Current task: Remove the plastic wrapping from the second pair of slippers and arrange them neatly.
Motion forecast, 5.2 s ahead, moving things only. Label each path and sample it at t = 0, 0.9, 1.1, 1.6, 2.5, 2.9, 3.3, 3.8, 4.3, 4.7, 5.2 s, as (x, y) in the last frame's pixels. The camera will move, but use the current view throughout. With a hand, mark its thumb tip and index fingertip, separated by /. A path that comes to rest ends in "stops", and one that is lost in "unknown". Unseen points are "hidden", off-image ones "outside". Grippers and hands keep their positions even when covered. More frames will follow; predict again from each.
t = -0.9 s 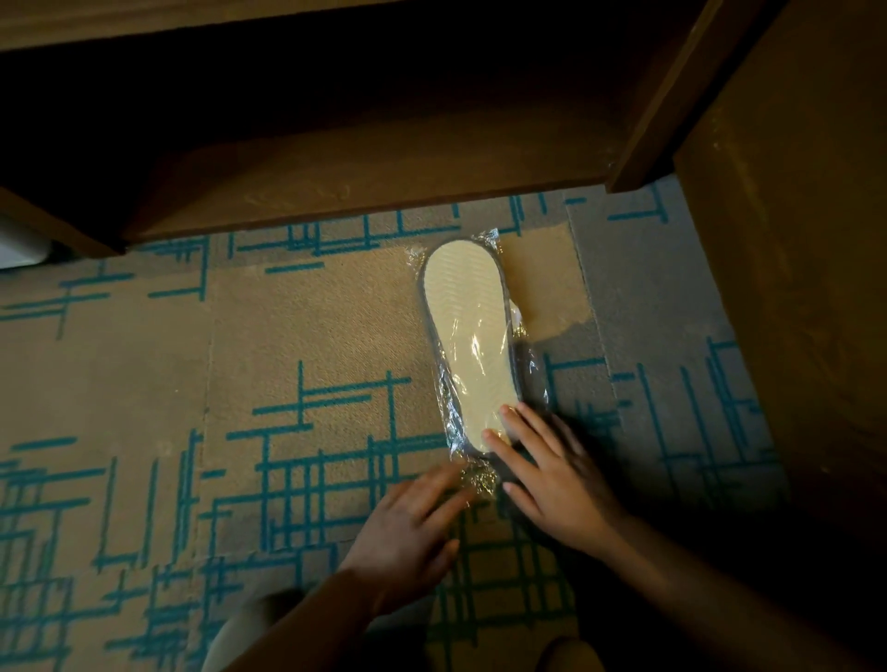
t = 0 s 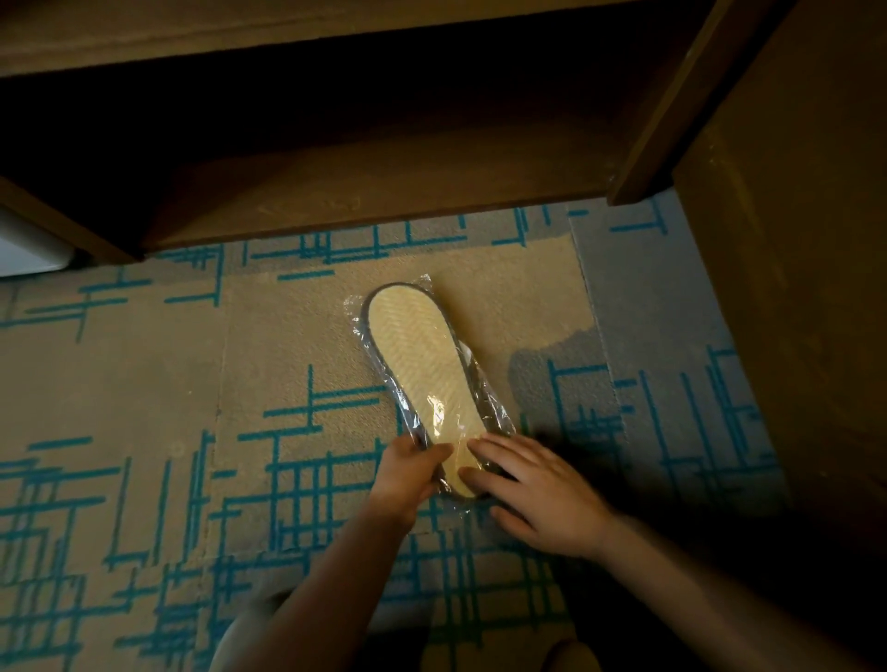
clear plastic wrapper: (430, 388) (438, 378) (400, 416) (418, 423) (361, 409) (340, 411) (326, 379) (330, 333) (346, 281) (353, 282) (353, 282)
white slipper with grey trim: (424, 381) (427, 370) (401, 418) (439, 425) (456, 409) (464, 409) (544, 400) (559, 362) (534, 391) (501, 430) (510, 395)
white slipper with grey trim: hidden hidden hidden hidden hidden hidden hidden (507, 405) (506, 416) (506, 426) (505, 439)
left hand: (451, 446)/(447, 436) (398, 408)/(365, 396) (465, 445)/(450, 377) (472, 436)/(453, 367) (287, 436)/(267, 381) (439, 430)/(419, 372) (406, 433)/(391, 352) (398, 406)/(382, 362) (420, 294)/(400, 260) (466, 480)/(480, 409) (442, 426)/(456, 384)
right hand: (492, 509)/(464, 473) (502, 427)/(497, 422) (502, 434)/(493, 416) (550, 421)/(554, 404) (565, 416)/(565, 400) (561, 403)/(568, 389) (653, 409)/(659, 398) (665, 417)/(659, 405) (646, 420)/(652, 409) (604, 429)/(603, 416) (629, 406)/(609, 403)

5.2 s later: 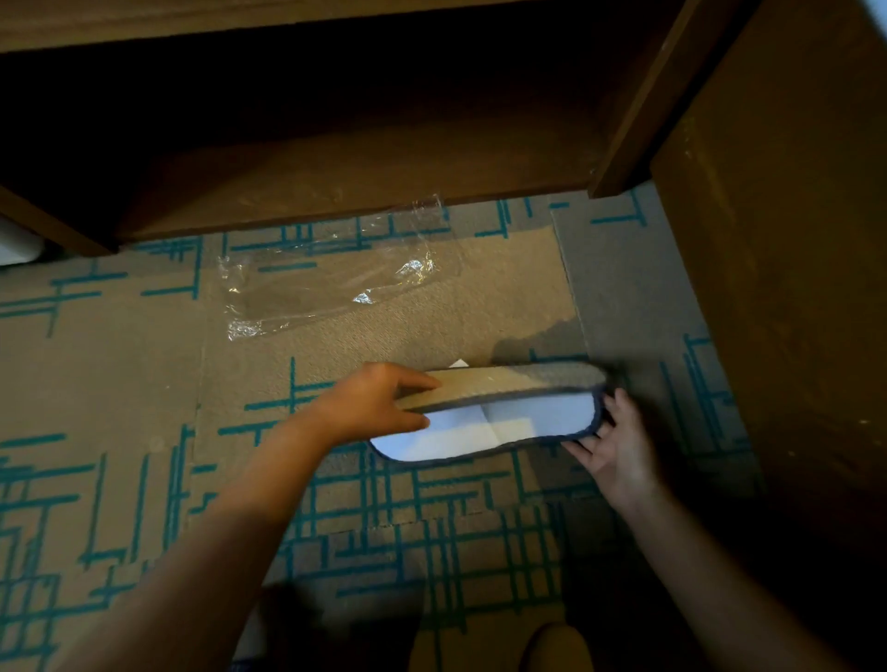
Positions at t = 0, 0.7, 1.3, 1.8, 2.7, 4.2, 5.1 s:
white slipper with grey trim: (492, 384) (446, 392) (449, 384) (451, 387) (462, 386) (532, 321) (562, 301)
white slipper with grey trim: (488, 428) (495, 474) (488, 476) (483, 473) (488, 470) (544, 406) (574, 381)
left hand: (425, 415)/(439, 374) (380, 394)/(386, 357) (430, 496)/(409, 400) (399, 453)/(408, 402) (423, 478)/(421, 378) (461, 432)/(481, 336) (497, 407)/(513, 318)
right hand: (608, 393)/(590, 392) (593, 440)/(600, 413) (569, 442)/(593, 390) (501, 501)/(467, 420) (503, 503)/(473, 415) (556, 415)/(550, 338) (589, 392)/(583, 314)

